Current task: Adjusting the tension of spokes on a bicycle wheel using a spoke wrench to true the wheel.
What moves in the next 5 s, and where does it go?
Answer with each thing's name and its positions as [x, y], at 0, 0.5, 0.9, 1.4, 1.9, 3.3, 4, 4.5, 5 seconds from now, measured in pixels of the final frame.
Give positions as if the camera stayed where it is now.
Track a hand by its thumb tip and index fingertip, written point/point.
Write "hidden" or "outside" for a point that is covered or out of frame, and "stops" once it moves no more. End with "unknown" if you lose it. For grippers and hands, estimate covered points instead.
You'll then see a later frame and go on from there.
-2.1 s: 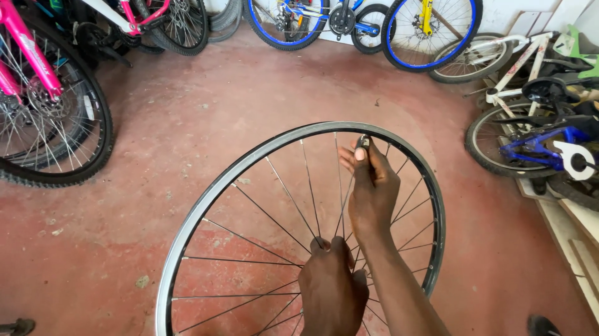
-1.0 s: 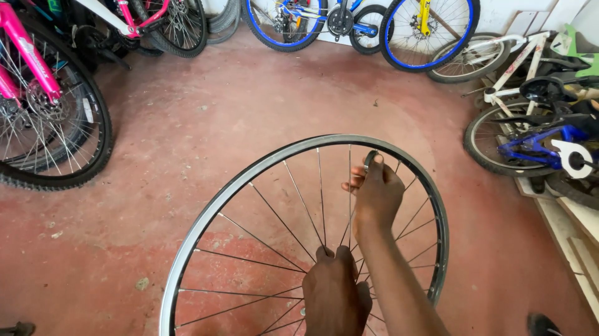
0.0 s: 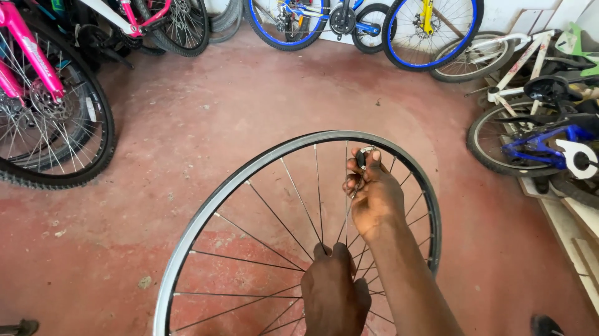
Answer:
silver and black bicycle wheel without a tire: [314, 273] [314, 273] [317, 277] [312, 275] [327, 275] [319, 269] [327, 269] [334, 278] [336, 280]
round spoke wrench: [366, 157] [372, 155] [378, 161] [377, 157] [379, 159] [397, 161] [400, 161] [405, 164] [397, 164]
left hand: [350, 284]/[349, 275] [355, 283]/[349, 271] [353, 288]/[352, 272] [353, 286]/[348, 271] [363, 290]/[356, 280] [361, 279]/[355, 271] [360, 278]/[352, 272] [374, 288]/[361, 281] [376, 289]/[363, 282]
right hand: [375, 150]/[360, 153] [382, 155]/[371, 151] [385, 159]/[373, 163] [364, 157]/[376, 164] [376, 157]/[368, 163] [398, 160]/[395, 170] [405, 163]/[391, 163] [393, 170]/[408, 165] [401, 166]/[388, 166]

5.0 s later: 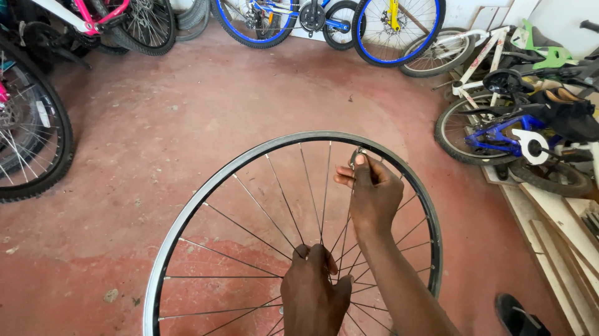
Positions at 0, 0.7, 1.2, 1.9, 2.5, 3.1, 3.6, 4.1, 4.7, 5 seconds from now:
silver and black bicycle wheel without a tire: [306, 277] [325, 283] [315, 276] [319, 279] [323, 278] [311, 274] [312, 269] [312, 271] [311, 271] [304, 266]
round spoke wrench: [358, 159] [357, 160] [356, 156] [368, 158] [357, 157] [349, 163] [348, 166] [367, 165] [377, 167] [369, 162]
left hand: [345, 282]/[332, 277] [350, 288]/[333, 284] [341, 282]/[326, 277] [347, 295]/[335, 288] [347, 288]/[332, 283] [338, 277]/[324, 274] [337, 274]/[324, 272] [337, 273]/[326, 270] [337, 277]/[326, 273] [333, 271]/[321, 269]
right hand: [361, 160]/[350, 161] [366, 164]/[358, 160] [369, 154]/[354, 156] [364, 161]/[361, 176] [368, 148]/[347, 155] [344, 161]/[338, 162] [347, 166]/[350, 159] [374, 163]/[367, 160] [385, 174]/[372, 164] [380, 164]/[366, 157]

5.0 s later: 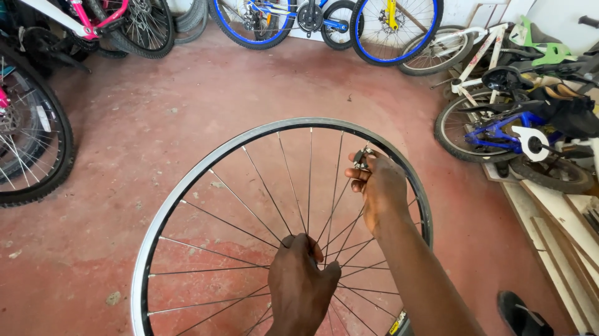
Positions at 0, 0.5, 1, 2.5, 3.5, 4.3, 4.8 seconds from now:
silver and black bicycle wheel without a tire: [299, 263] [298, 260] [297, 259] [299, 260] [309, 272] [308, 268] [305, 271]
left hand: [328, 268]/[317, 266] [326, 264]/[315, 263] [324, 265]/[316, 262] [323, 268]/[313, 265] [335, 279]/[321, 275] stops
right hand: [374, 160]/[360, 154] [375, 154]/[364, 143] [373, 168]/[368, 152] [365, 166]/[367, 164] [378, 166]/[367, 159] [356, 148]/[355, 160] [355, 151]/[353, 171]

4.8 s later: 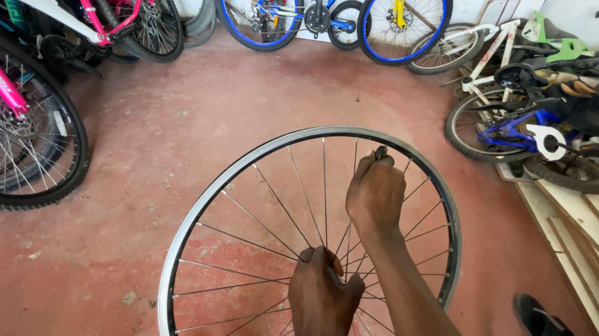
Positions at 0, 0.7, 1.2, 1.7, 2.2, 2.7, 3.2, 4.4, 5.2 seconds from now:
silver and black bicycle wheel without a tire: [321, 275] [314, 276] [323, 275] [335, 269] [323, 269] [334, 274] [298, 252] [318, 285] [315, 286]
round spoke wrench: [381, 154] [376, 164] [388, 160] [394, 150] [401, 154] [401, 157] [388, 155] [338, 163] [338, 161]
left hand: [351, 282]/[336, 278] [345, 280]/[331, 275] [358, 282]/[340, 269] [364, 240]/[332, 248] [357, 242]/[332, 247] [364, 246]/[316, 259] [327, 224]/[288, 181] [326, 234]/[301, 227] [326, 232]/[301, 227]
right hand: [371, 154]/[369, 174] [389, 157]/[375, 162] [401, 154]/[405, 163] [374, 149]/[402, 151] [389, 156]/[387, 161] [387, 166]/[397, 163] [370, 153]/[377, 162] [347, 161]/[327, 163] [330, 163]/[328, 179]

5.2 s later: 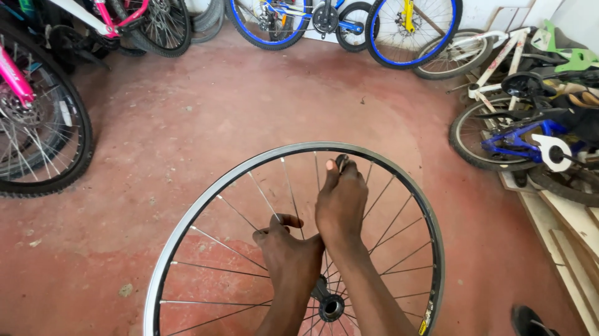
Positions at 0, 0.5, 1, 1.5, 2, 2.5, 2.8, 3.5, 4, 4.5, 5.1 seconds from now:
round spoke wrench: [341, 163] [339, 165] [336, 165] [342, 166] [334, 164] [339, 167] [339, 170] [334, 161] [335, 163] [334, 154] [333, 154]
right hand: [332, 164]/[330, 181] [348, 162]/[338, 161] [325, 171]/[344, 165] [337, 169]/[339, 186] [342, 167]/[348, 156] [348, 168]/[350, 169] [325, 174]/[351, 174] [336, 159]/[342, 164] [324, 171]/[338, 172] [335, 164]/[350, 150] [323, 167]/[333, 154]

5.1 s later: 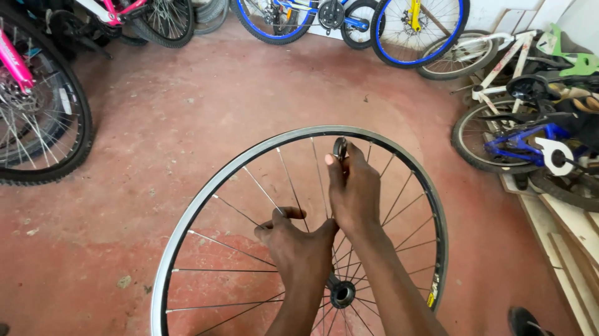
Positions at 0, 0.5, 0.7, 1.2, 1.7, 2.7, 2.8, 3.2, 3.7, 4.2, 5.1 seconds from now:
round spoke wrench: [340, 148] [340, 152] [339, 152] [343, 156] [342, 154] [349, 151] [365, 149] [355, 156] [361, 152] [364, 153] [372, 150]
left hand: [334, 221]/[303, 218] [331, 224]/[303, 218] [330, 225]/[303, 221] [329, 227]/[303, 222] [331, 227]/[304, 221] [335, 221]/[302, 220] [327, 222]/[301, 217] [321, 218]/[294, 213] [324, 222]/[298, 216] [328, 226]/[304, 220] [330, 225]/[305, 220]
right hand: [330, 161]/[339, 148] [346, 155]/[344, 154] [340, 150]/[331, 164] [356, 147]/[342, 162] [344, 151]/[352, 150] [356, 153]/[355, 154] [376, 149]/[363, 154] [366, 150]/[350, 157] [375, 146]/[360, 151] [380, 146]/[367, 148] [368, 150]/[364, 164]

